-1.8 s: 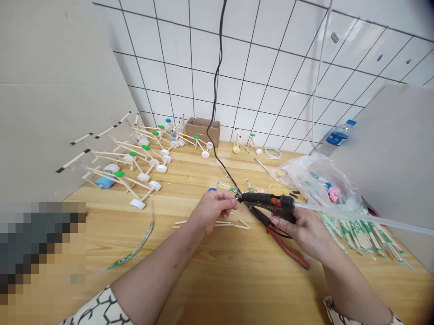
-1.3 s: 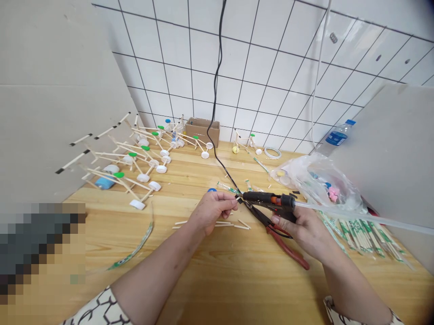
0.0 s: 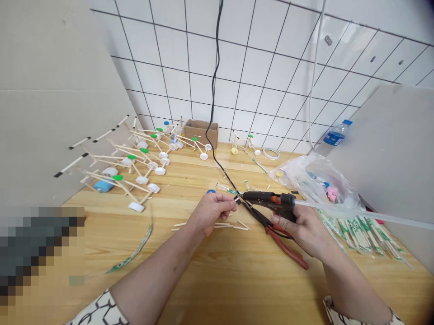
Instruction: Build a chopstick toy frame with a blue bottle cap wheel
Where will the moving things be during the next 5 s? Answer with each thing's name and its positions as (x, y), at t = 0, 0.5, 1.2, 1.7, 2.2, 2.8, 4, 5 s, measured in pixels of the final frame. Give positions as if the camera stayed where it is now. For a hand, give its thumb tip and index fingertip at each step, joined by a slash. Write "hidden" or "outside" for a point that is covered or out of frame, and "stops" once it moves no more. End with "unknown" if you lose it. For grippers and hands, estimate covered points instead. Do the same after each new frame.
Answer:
black hot glue gun: (273, 200) (270, 203) (279, 173) (255, 164) (248, 170) stops
short stick with black ends: (235, 200) (234, 201) (237, 203) (239, 206) (238, 204) (248, 211) (252, 219) (252, 220)
left hand: (240, 204)/(236, 207) (240, 203)/(236, 207) (242, 205)/(238, 208) (243, 209)/(240, 210) (245, 207)/(241, 209) (251, 214)/(247, 218) (255, 219)/(251, 225) (255, 223)/(254, 227)
right hand: (271, 216)/(267, 210) (271, 219)/(266, 212) (273, 189)/(280, 192) (253, 168)/(253, 170) (249, 169)/(250, 168) (249, 216)/(248, 207) (254, 215)/(255, 216) (254, 224)/(255, 218)

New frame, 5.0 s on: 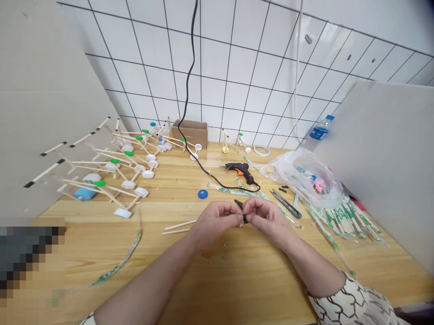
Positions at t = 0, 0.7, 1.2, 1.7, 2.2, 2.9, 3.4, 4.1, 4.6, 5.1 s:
black hot glue gun: (239, 169) (239, 169) (239, 169) (239, 169) (239, 169) (239, 169) (239, 169) (239, 169) (239, 164) (269, 164)
short stick with black ends: (243, 217) (243, 214) (242, 214) (243, 214) (243, 214) (243, 214) (242, 212) (229, 200) (226, 197) (220, 192)
left hand: (245, 219)/(244, 223) (245, 215)/(243, 219) (241, 213)/(242, 221) (242, 213)/(242, 222) (241, 212)/(247, 219) (240, 213)/(248, 218) (241, 213)/(247, 216) (233, 199)/(231, 203) (230, 195)/(229, 199) (224, 192)/(224, 195)
right hand: (245, 220)/(246, 214) (242, 219)/(247, 217) (243, 216)/(246, 218) (244, 216)/(247, 219) (246, 216)/(247, 218) (243, 209)/(245, 217) (242, 215)/(245, 217) (250, 178)/(252, 181) (242, 173)/(244, 172) (266, 181)/(268, 182)

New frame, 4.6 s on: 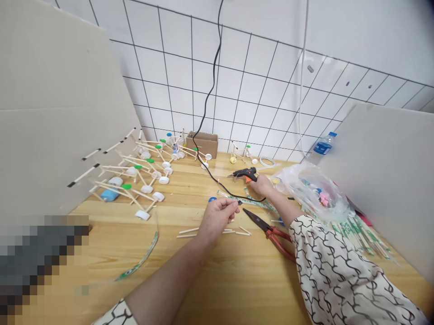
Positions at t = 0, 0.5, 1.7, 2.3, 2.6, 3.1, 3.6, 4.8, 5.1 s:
black hot glue gun: (247, 174) (279, 176) (266, 204) stops
right hand: (249, 183)/(252, 182) (275, 191)/(276, 192) (267, 220)/(261, 209) (266, 221)/(261, 208) stops

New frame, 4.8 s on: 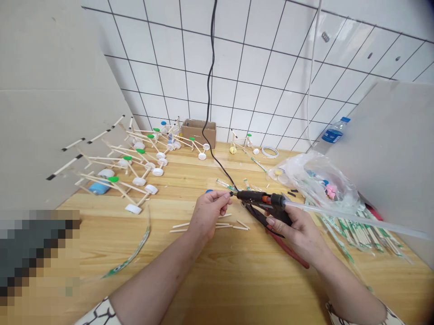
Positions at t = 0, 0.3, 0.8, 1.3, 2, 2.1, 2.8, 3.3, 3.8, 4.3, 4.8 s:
black hot glue gun: (265, 200) (265, 200) (265, 201) (274, 194) (274, 191) (273, 191) (273, 191) (273, 191) (272, 191) (272, 190) (271, 178)
short stick with black ends: (229, 194) (229, 194) (229, 195) (229, 194) (230, 196) (230, 196) (234, 197) stops
left hand: (234, 194)/(231, 198) (235, 194)/(231, 198) (234, 194)/(232, 198) (234, 194)/(231, 197) (237, 199)/(232, 198) (237, 199)/(233, 198) (240, 200)/(236, 199) (240, 198)/(235, 203) (244, 198)/(237, 206) (241, 199)/(239, 202) (244, 203)/(241, 196)
right hand: (267, 218)/(262, 202) (267, 218)/(262, 200) (267, 218)/(261, 200) (273, 211)/(270, 205) (272, 208)/(272, 205) (272, 208)/(271, 205) (271, 208)/(269, 204) (271, 208)/(268, 204) (271, 209)/(270, 206) (271, 208)/(270, 204) (271, 195)/(271, 196)

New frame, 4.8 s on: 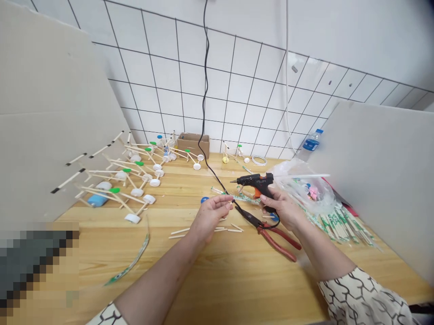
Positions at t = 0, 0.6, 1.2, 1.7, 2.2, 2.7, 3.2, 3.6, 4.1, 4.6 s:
black hot glue gun: (258, 182) (236, 167) (235, 172) stops
short stick with black ends: (230, 201) (226, 200) (230, 202) (234, 205) (238, 208) (238, 210) (237, 214) (235, 212) stops
long wooden chopstick: (186, 230) (186, 230) (186, 230) (186, 230) (186, 230) (186, 230) (186, 230) (186, 230) (207, 225) (203, 227)
left hand: (236, 205)/(233, 200) (230, 201)/(228, 200) (234, 203)/(232, 203) (238, 208)/(234, 205) (241, 213)/(237, 207) (238, 207)/(234, 214) (239, 217)/(230, 221) (235, 214)/(227, 219) (222, 217)/(217, 216) (198, 234)/(197, 231)
right hand: (259, 197)/(260, 198) (237, 171)/(239, 172) (238, 174)/(240, 172) (240, 180)/(247, 190) (245, 202)/(241, 205) (245, 204)/(247, 210) (240, 209)/(243, 213) (240, 208)/(242, 213) (239, 215)/(238, 219) (240, 216)/(239, 220)

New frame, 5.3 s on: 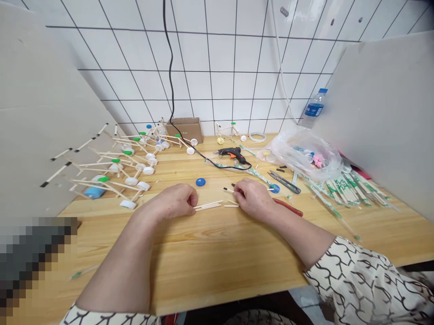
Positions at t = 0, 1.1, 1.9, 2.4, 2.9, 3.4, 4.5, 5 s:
short stick with black ends: (231, 191) (234, 190) (237, 192) (237, 192) (237, 192) (237, 192) (242, 189) (242, 190)
red-handled pliers: (277, 201) (277, 201) (250, 194) (257, 196) (265, 185) (269, 187) (274, 183) (274, 183)
long wooden chopstick: (199, 207) (197, 197) (201, 195) (188, 201) stops
short wooden stick piece: (233, 202) (230, 204) (233, 203) (234, 202) (235, 198) (237, 192) stops
short wooden stick piece: (231, 206) (229, 206) (233, 205) (234, 204) (235, 200) (237, 194) stops
left hand: (188, 211)/(192, 210) (188, 211)/(192, 212) (202, 192)/(205, 197) (230, 202)/(230, 204) (229, 199)/(229, 204) (232, 194)/(232, 199) (234, 192)/(233, 194) (232, 190)/(233, 195)
right hand: (237, 193)/(236, 197) (237, 203)/(238, 206) (249, 193)/(247, 192) (260, 201)/(258, 197) (247, 191)/(249, 190) (244, 192)/(246, 195) (248, 189)/(250, 194) (249, 191)/(248, 194)

